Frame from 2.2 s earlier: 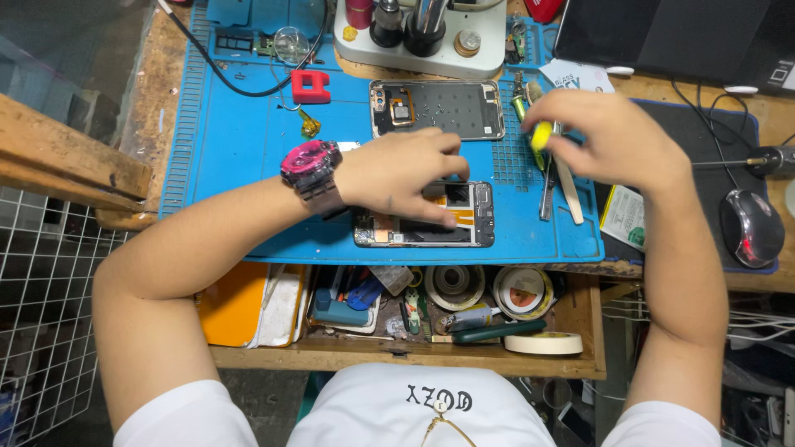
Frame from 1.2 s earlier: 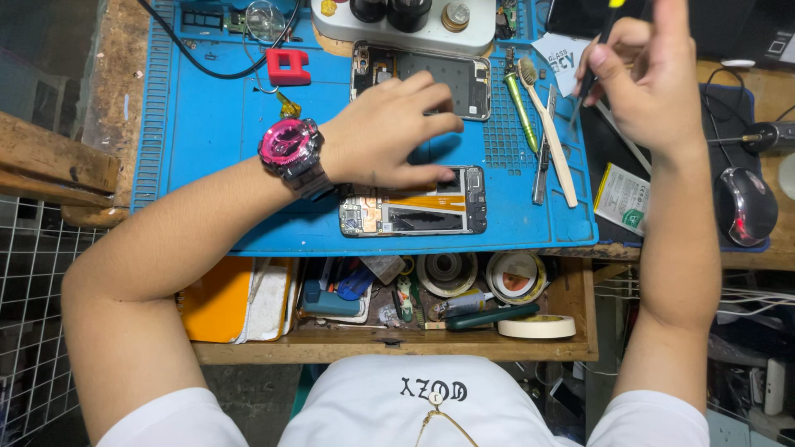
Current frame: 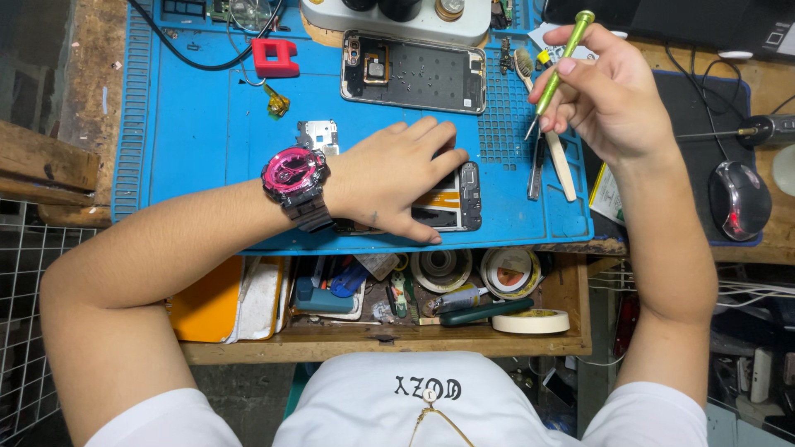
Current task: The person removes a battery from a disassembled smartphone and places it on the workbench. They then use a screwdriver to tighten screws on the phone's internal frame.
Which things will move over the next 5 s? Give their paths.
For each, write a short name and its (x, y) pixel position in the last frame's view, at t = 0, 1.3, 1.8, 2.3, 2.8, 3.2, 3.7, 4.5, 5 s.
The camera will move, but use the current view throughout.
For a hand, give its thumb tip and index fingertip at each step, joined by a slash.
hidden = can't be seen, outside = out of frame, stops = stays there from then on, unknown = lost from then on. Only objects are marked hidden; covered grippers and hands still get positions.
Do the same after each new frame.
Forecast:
green precision screwdriver: (559, 68) (520, 136) (512, 139) (511, 138) (504, 138) (496, 144) (498, 137) (504, 136) (506, 138)
left hand: (431, 239)/(459, 154) (422, 243)/(456, 167) (423, 245)/(454, 168) (427, 247)/(455, 170) (431, 249)/(450, 170) (439, 249)/(449, 171) (483, 171)/(508, 122) (482, 164)/(491, 149) (485, 164)/(481, 150)
right hand: (566, 60)/(554, 46) (498, 151)/(546, 108) (494, 151)/(544, 110) (493, 150)/(544, 111) (494, 153)/(530, 113) (487, 156)/(515, 118) (489, 149)/(514, 114) (483, 148)/(521, 124) (486, 151)/(526, 127)

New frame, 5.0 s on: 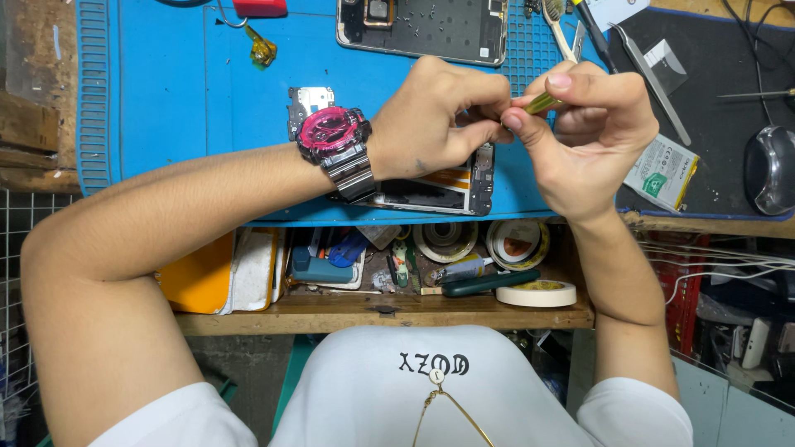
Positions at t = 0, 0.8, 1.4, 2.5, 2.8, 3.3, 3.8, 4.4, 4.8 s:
left hand: (504, 131)/(501, 115) (504, 125)/(513, 113) (516, 134)/(493, 109) (506, 128)/(535, 99) (506, 129)/(496, 115) (514, 133)/(499, 107) (503, 127)/(500, 113) (504, 130)/(525, 86) (496, 122)/(517, 111)
right hand: (507, 116)/(560, 89) (499, 109)/(542, 88) (511, 108)/(545, 83) (509, 102)/(548, 71) (501, 107)/(534, 82) (517, 102)/(554, 75) (506, 110)/(545, 82) (516, 106)/(554, 78) (504, 107)/(555, 80)

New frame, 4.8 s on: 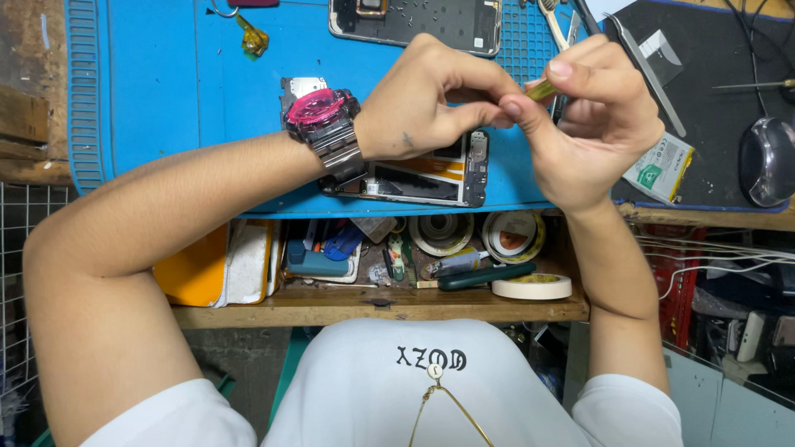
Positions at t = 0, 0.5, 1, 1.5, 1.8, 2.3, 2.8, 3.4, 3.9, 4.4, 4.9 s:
green precision screwdriver: (537, 92) (529, 86) (529, 91) (532, 88) (530, 89) (524, 83) (533, 87) (519, 88) (530, 81) (517, 86) (526, 85)
left hand: (496, 114)/(517, 102) (507, 117)/(488, 101) (501, 111)/(504, 101) (508, 115)/(514, 88) (495, 102)/(526, 63) (504, 106)/(498, 61) (495, 117)/(506, 75) (503, 110)/(479, 66) (487, 114)/(528, 46) (496, 108)/(492, 62) (494, 111)/(516, 36)
right hand: (504, 98)/(556, 70) (509, 93)/(546, 67) (506, 95)/(552, 72) (508, 92)/(549, 71) (510, 94)/(551, 68) (494, 101)/(543, 63) (510, 97)/(552, 68) (490, 107)/(536, 71) (510, 87)/(554, 54) (486, 104)/(537, 62) (501, 98)/(546, 61)

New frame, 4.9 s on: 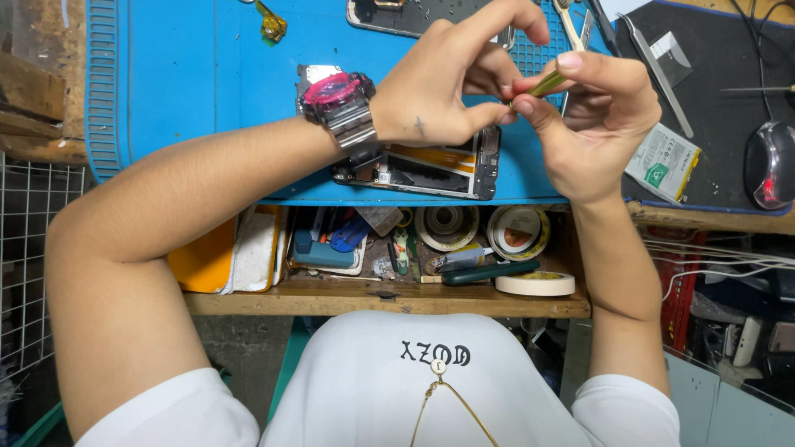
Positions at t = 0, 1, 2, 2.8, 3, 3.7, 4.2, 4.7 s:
green precision screwdriver: (543, 86) (533, 90) (530, 83) (535, 83) (534, 84) (535, 81) (547, 79) (591, 62)
left hand: (509, 111)/(536, 37) (525, 112)/(497, 62) (521, 117)/(499, 69) (520, 110)/(500, 58) (521, 115)/(518, 65) (524, 114)/(509, 53) (489, 109)/(520, 59) (482, 127)/(476, 113)
right hand: (516, 99)/(564, 63) (503, 101)/(553, 71) (497, 109)/(544, 66) (507, 104)/(549, 63) (506, 94)/(549, 54) (503, 98)/(543, 57) (538, 88)/(595, 39) (582, 68)/(663, 23)

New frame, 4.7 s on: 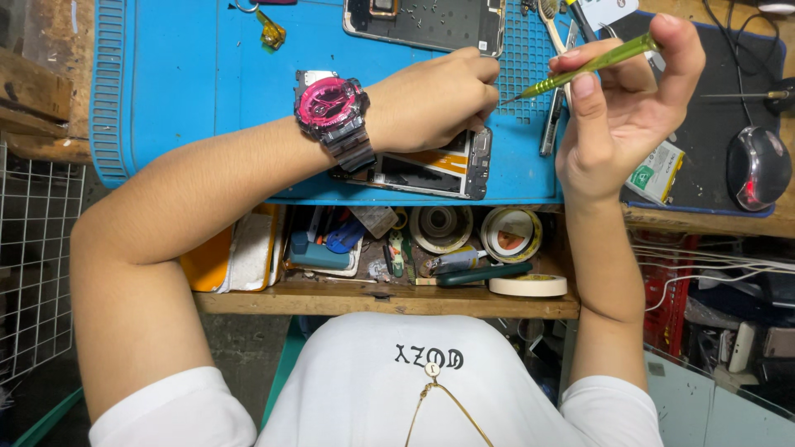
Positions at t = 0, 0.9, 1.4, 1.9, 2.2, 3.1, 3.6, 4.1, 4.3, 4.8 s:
green precision screwdriver: (584, 68) (573, 74) (546, 102) (535, 113) (531, 119) (531, 110) (528, 109) (531, 115) (549, 108) hidden
left hand: (478, 131)/(473, 119) (465, 122)/(484, 95) unknown
right hand: (576, 74)/(653, 31) (568, 74)/(628, 23) (539, 105)/(585, 59) (526, 112)/(567, 72) (520, 117)/(564, 84) (507, 122)/(550, 93) (510, 122)/(546, 91) (512, 123)/(547, 94) (521, 118)/(555, 90) (543, 129)/(536, 117)

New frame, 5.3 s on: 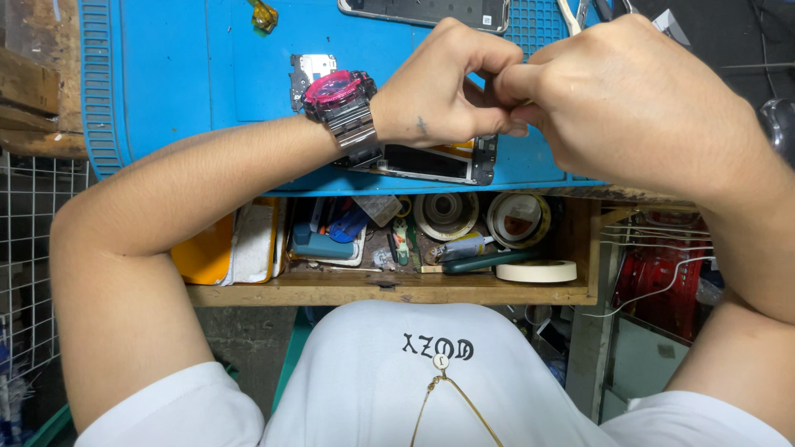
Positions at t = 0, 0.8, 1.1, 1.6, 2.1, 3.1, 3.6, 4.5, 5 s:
green precision screwdriver: hidden hidden (512, 115) (513, 118) (542, 108) (616, 131) (604, 144) (571, 162) (552, 170)
left hand: (523, 124)/(511, 102) (516, 132)/(534, 99) (511, 125)/(523, 110) (516, 137)/(528, 100) (516, 137)/(519, 108) (512, 138)/(519, 121) (527, 152)/(528, 136) (460, 187)/(510, 146) (452, 193)/(498, 151)
right hand: (538, 113)/(526, 99) (535, 115)/(522, 109) (537, 117)/(520, 112) (552, 121)/(510, 113) (547, 122)/(538, 97) (623, 135)/(637, 128) (628, 137)/(616, 152) (565, 176)/(625, 125) (536, 180)/(588, 143)

